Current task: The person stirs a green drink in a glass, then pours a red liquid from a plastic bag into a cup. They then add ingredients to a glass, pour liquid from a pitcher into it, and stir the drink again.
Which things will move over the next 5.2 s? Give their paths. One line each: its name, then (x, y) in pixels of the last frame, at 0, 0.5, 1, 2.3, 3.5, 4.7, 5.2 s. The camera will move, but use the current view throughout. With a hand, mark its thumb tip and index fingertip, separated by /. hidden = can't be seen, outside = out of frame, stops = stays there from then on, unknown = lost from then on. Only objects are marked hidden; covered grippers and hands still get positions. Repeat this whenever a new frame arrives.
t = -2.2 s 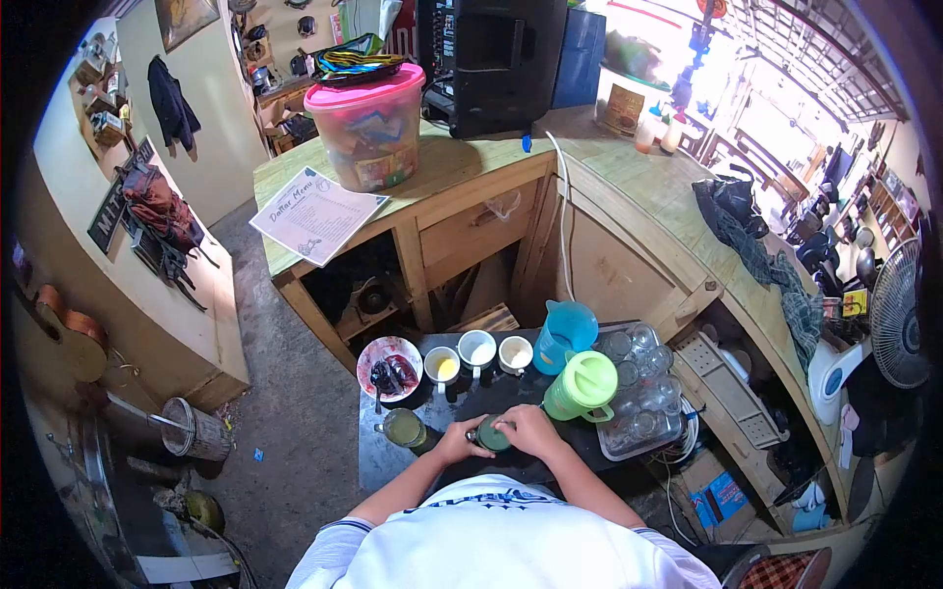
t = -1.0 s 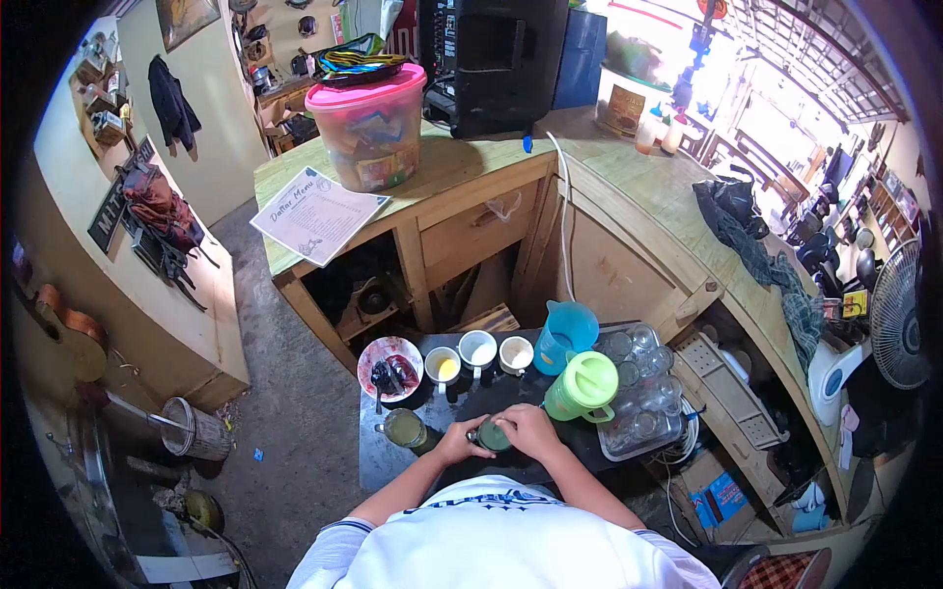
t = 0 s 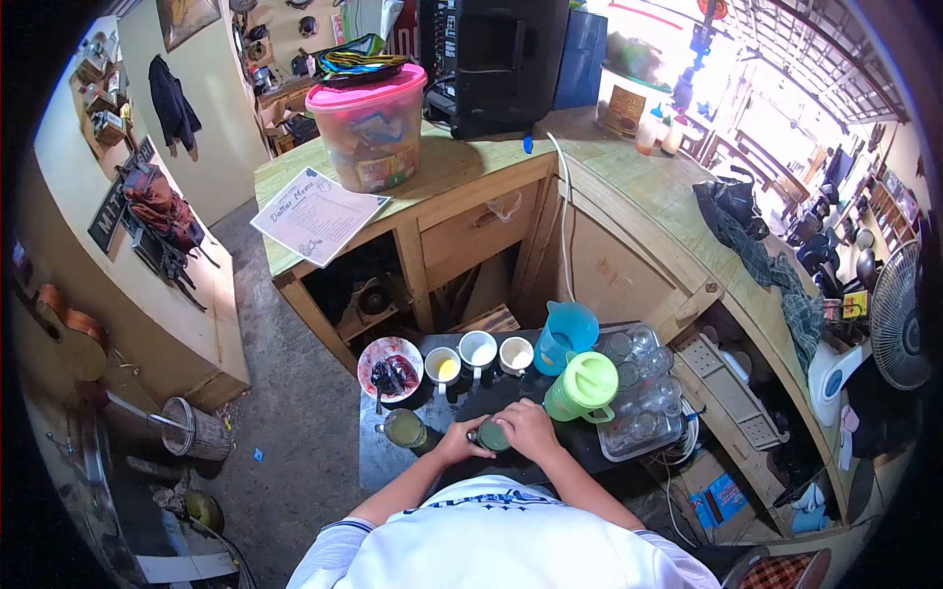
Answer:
glass mug of green drink: (492, 434) (496, 434) (497, 433) (412, 471) (411, 462) stops
metal spoon: hidden (515, 421) (526, 429) (504, 416) (511, 408) (576, 415) (701, 434)
left hand: (493, 457)/(490, 418) (494, 457)/(490, 417) (494, 457)/(490, 417) (410, 498)/(390, 450) (377, 486)/(368, 456) (358, 476)/(340, 447) (665, 390)/(671, 360)
right hand: (500, 424)/(498, 421) (518, 423)/(515, 421) (548, 426)/(545, 424) (547, 408)/(538, 405) (554, 402)/(544, 401) (623, 418)/(612, 413) (704, 449)/(700, 436)

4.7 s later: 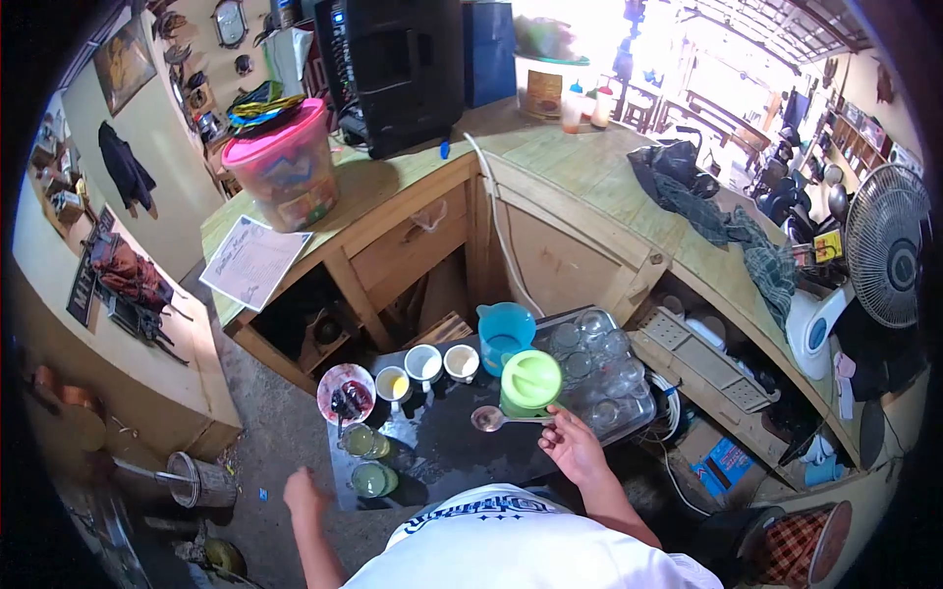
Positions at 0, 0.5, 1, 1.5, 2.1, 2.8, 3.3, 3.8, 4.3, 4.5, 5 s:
metal spoon: (510, 420) (663, 418) (671, 419) (665, 411) (661, 394) (611, 380) (604, 393) (593, 399) (584, 401) (585, 409) (609, 428)
clear glass mug: hidden (609, 365) (583, 366) (583, 363) (602, 366) (454, 417) (458, 409) (453, 416) (445, 431) stops
left hand: (329, 499)/(309, 474) (612, 379)/(612, 347) (588, 376)/(588, 353) (593, 386)/(592, 375) (573, 384)/(566, 367) (455, 434)/(433, 445) (465, 436)/(451, 439) (457, 446)/(441, 449) (397, 433)/(372, 405) (350, 394)/(351, 377) (355, 398)/(358, 391)
right hand: (560, 417)/(549, 412) (668, 434)/(663, 420) (671, 442)/(669, 433) (669, 431)/(665, 423) (661, 416)/(658, 409) (615, 400)/(609, 390) (604, 410)/(604, 398) (585, 417)/(590, 407) (585, 414)/(581, 414) (584, 418)/(581, 418) (610, 438)/(608, 439)

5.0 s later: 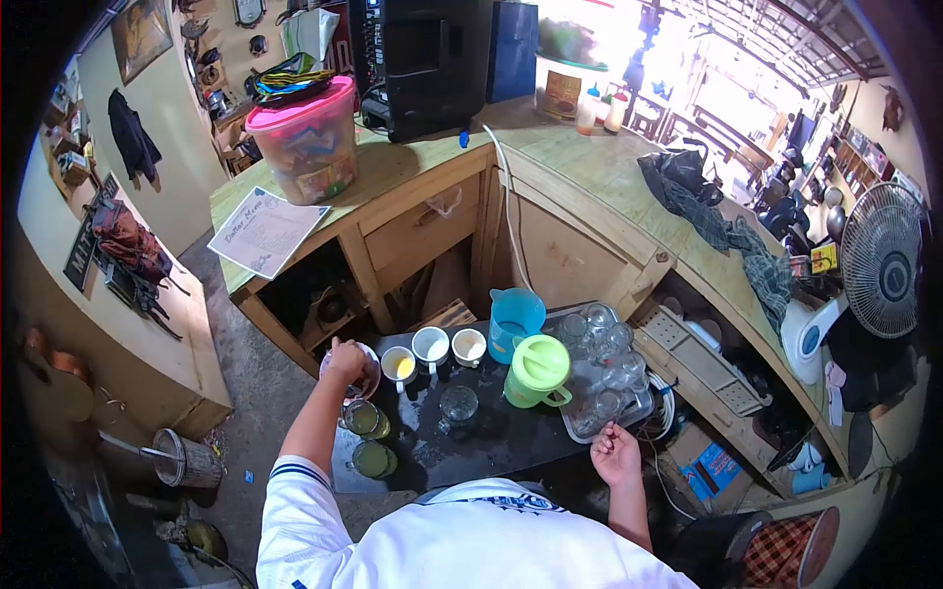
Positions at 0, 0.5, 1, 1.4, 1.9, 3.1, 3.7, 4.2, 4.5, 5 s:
metal spoon: (614, 414) (603, 410) (594, 398) (535, 407) (488, 403) (491, 394) (491, 392) (490, 393) (489, 392) (501, 391)
plastic bag of red syrup: (362, 368) (352, 362) (363, 339) (416, 381) (443, 398) (433, 371) (434, 375) (435, 380) (428, 379) (409, 380)
left hand: (358, 376)/(363, 369) (347, 359)/(348, 353) (345, 331)/(351, 334) (422, 380)/(397, 350) (458, 403)/(440, 379) (443, 370)/(426, 348) (446, 375)/(430, 355) (448, 380)/(433, 361) (441, 377)/(424, 359) (417, 377)/(404, 359)
right hand: (615, 424)/(613, 424) (605, 418)/(603, 419) (595, 409)/(586, 404) (520, 423)/(506, 421) (502, 430)/(484, 436) (504, 424)/(486, 427) (504, 422)/(486, 427) (506, 419)/(486, 425) (505, 420)/(487, 426) (515, 415)/(497, 422)

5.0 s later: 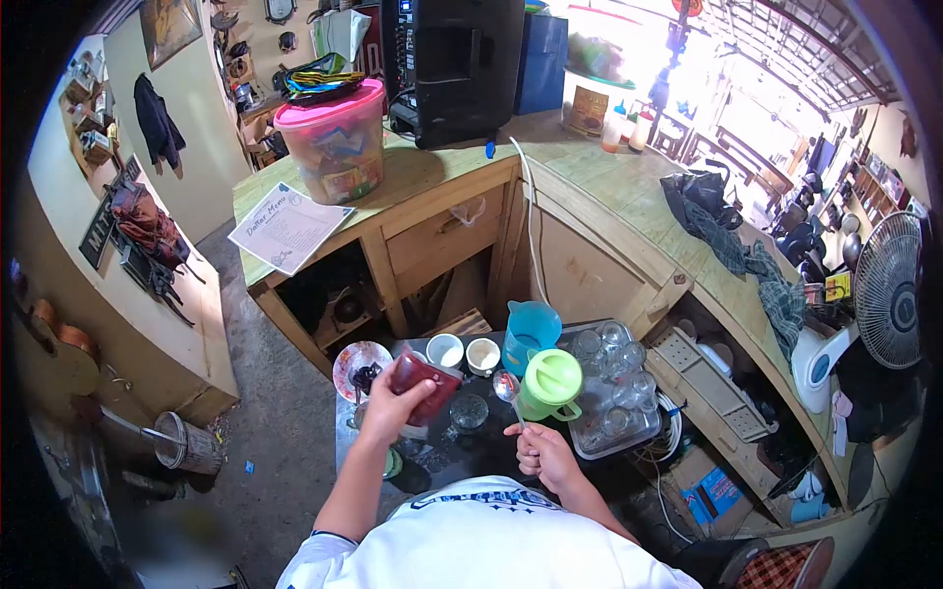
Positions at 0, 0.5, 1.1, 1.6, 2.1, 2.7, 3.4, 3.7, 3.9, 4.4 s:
metal spoon: (513, 402) (503, 404) (506, 405) (527, 414) (530, 413) (508, 420) (528, 404) (528, 406) (513, 407) (544, 405)
clear glass mug: (469, 411) (469, 411) (469, 411) (469, 411) (469, 411) (472, 402) (473, 394) (478, 397) (488, 398) (484, 402)
plastic bag of red syrup: (424, 386) (454, 396) (434, 382) (369, 350) (372, 351) (359, 355) stops
left hand: (431, 383)/(420, 364) (465, 398)/(450, 377) (443, 385)/(424, 368) (364, 349)/(359, 342) (378, 348)/(366, 330) (474, 435)/(456, 436) (481, 428)/(469, 434) (485, 429)/(469, 436) (489, 429)/(471, 438) (477, 435)/(468, 434)
right hand: (525, 427)/(507, 432) (517, 430)/(499, 435) (519, 432)/(501, 437) (534, 439)/(520, 440) (537, 437)/(525, 433) (529, 426)/(529, 415) (575, 392)/(559, 395) (573, 394)/(562, 397) (558, 400)/(545, 404) (574, 391)/(559, 398)

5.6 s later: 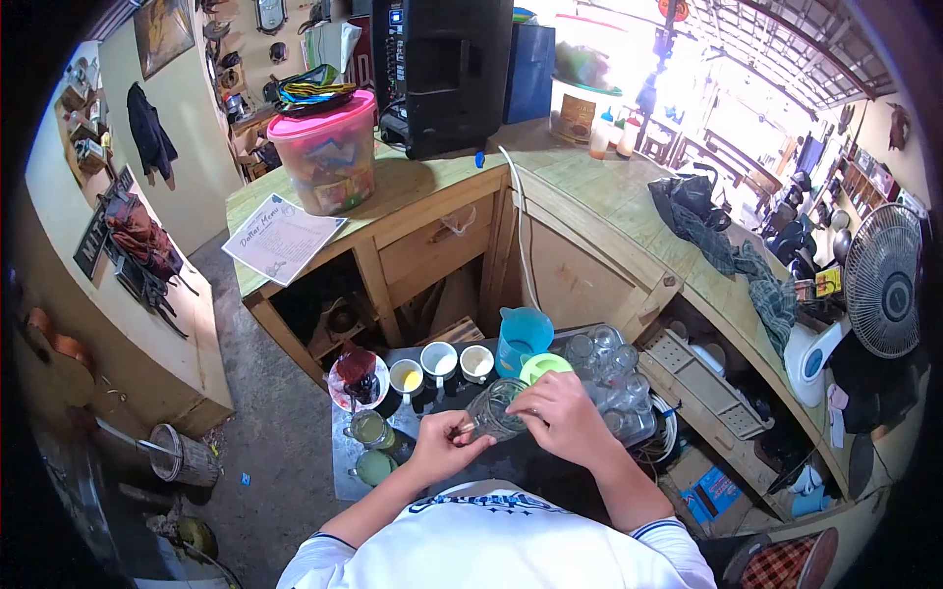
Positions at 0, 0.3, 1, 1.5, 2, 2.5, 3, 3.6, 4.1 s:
metal spoon: (511, 411) (519, 416) (528, 412) (531, 415) (515, 403) (545, 396) (523, 401) (525, 416) (548, 413)
clear glass mug: (497, 411) (504, 422) (501, 418) (483, 398) (481, 381) (481, 382) (488, 384) (493, 396) (495, 401)
left hand: (492, 439)/(458, 444) (494, 448)/(453, 446) (478, 449)/(437, 445) (475, 433)/(444, 440) (481, 426)/(468, 430) (484, 426)/(476, 427) (490, 426)/(484, 429) (492, 433)/(474, 443) (493, 434)/(468, 446)
right hand: (524, 415)/(518, 412) (530, 421)/(516, 416) (537, 417)/(536, 412) (533, 427)/(541, 414) (579, 394)/(539, 409) (600, 384)/(565, 381) (572, 393)/(534, 391) (561, 418)/(526, 419) (555, 414)/(547, 417)

